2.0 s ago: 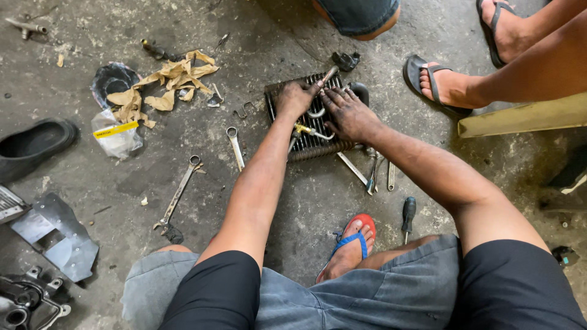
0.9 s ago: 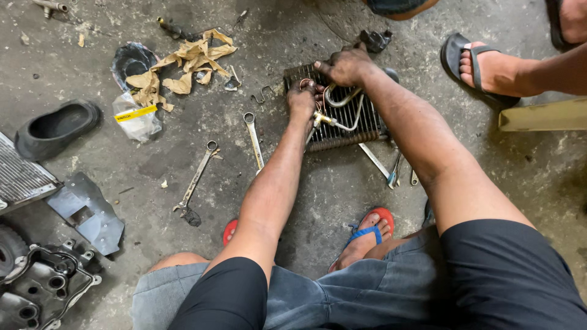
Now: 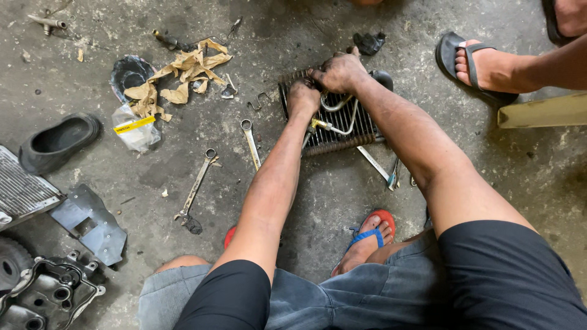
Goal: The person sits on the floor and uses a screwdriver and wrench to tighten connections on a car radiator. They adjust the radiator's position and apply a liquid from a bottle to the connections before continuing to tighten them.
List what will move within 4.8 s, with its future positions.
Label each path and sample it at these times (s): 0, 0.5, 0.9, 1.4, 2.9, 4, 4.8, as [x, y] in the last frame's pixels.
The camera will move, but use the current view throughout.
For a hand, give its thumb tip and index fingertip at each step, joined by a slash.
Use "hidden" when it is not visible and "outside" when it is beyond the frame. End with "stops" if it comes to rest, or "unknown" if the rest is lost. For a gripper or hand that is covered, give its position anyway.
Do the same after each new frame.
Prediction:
left hand: [314, 94]/[308, 89] [315, 75]/[317, 75] [313, 74]/[319, 76] [317, 76]/[322, 76] [326, 75]/[333, 70] [309, 74]/[318, 76] [312, 77]/[317, 74]
right hand: [310, 72]/[331, 82] [352, 34]/[352, 52] [369, 69]/[375, 64] [357, 99]/[361, 88] [343, 114]/[330, 98] [346, 114]/[332, 94] [348, 123]/[336, 93]

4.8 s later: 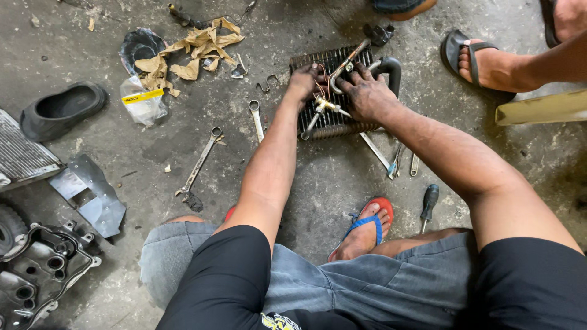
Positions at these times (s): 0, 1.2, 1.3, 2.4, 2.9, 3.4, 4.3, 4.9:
left hand: [316, 65]/[321, 63] [326, 64]/[318, 68] [321, 55]/[315, 61] [311, 81]/[310, 90] [317, 78]/[308, 86] [320, 81]/[312, 92] stops
right hand: [351, 108]/[340, 78] [351, 102]/[342, 78] [355, 91]/[350, 72] [377, 79]/[380, 62] [335, 105]/[327, 96] [332, 106]/[330, 98] [333, 85]/[340, 93] [332, 92]/[335, 92]

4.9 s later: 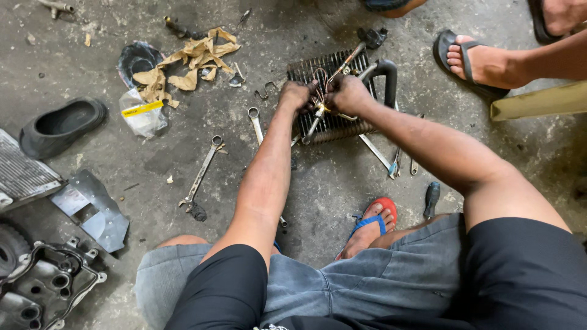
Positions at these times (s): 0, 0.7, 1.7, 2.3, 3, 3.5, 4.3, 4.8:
black finned radiator core with pipes: [333, 96] [333, 91] [328, 85] [344, 92] [335, 97] [335, 95] [336, 96] [304, 110]
screwdriver with black and teal handle: [431, 202] [431, 202] [431, 202] [431, 202] [491, 59] [379, 50] [387, 47] [341, 52]
left hand: [317, 81]/[311, 96] [335, 65]/[329, 60] [336, 63]/[328, 63] [370, 80]/[357, 68] [351, 77]/[338, 55] [364, 76]/[346, 56] [352, 75]/[344, 61] [316, 92]/[312, 72]
right hand: [328, 95]/[331, 94] [411, 110]/[416, 114] [377, 161]/[377, 159] [434, 159]/[449, 152] [496, 49]/[533, 14] [403, 43]/[416, 26] [412, 35]/[427, 16] [368, 45]/[385, 23]

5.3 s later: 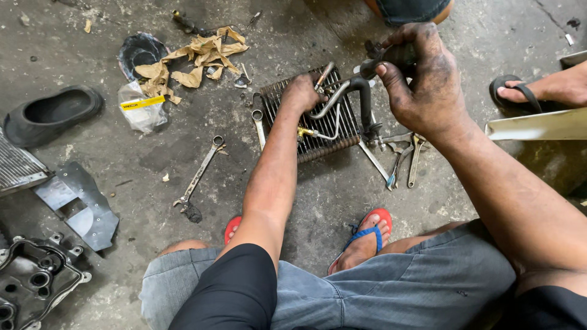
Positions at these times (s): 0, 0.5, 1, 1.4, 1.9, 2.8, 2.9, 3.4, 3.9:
screwdriver with black and teal handle: [378, 67] [364, 83] [385, 63] [399, 63] [388, 69] [394, 74] [393, 74] [393, 75] [388, 71]
left hand: [329, 99]/[314, 83] [328, 100]/[319, 79] [323, 101]/[321, 79] [326, 102]/[320, 79] [329, 103]/[322, 75] [320, 95]/[323, 71] [319, 97]/[323, 74] [318, 96]/[320, 80] [317, 95]/[319, 79]
right hand: [383, 65]/[397, 47] [371, 91]/[374, 69] [393, 68]/[410, 41] [411, 74]/[421, 37] [407, 76]/[405, 51] [403, 75]/[415, 47] [404, 78]/[412, 57] [403, 79]/[422, 43] [405, 77]/[405, 56]

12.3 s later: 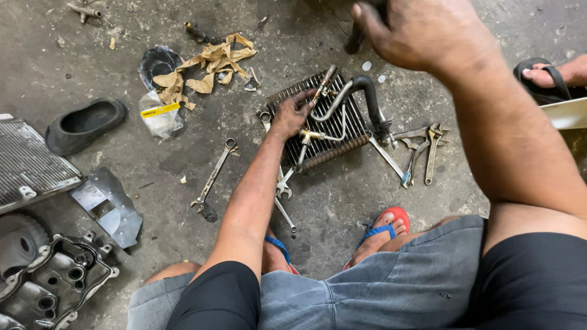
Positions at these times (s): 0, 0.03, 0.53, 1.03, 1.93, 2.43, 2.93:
screwdriver with black and teal handle: [359, 35] [359, 34] [367, 44] stops

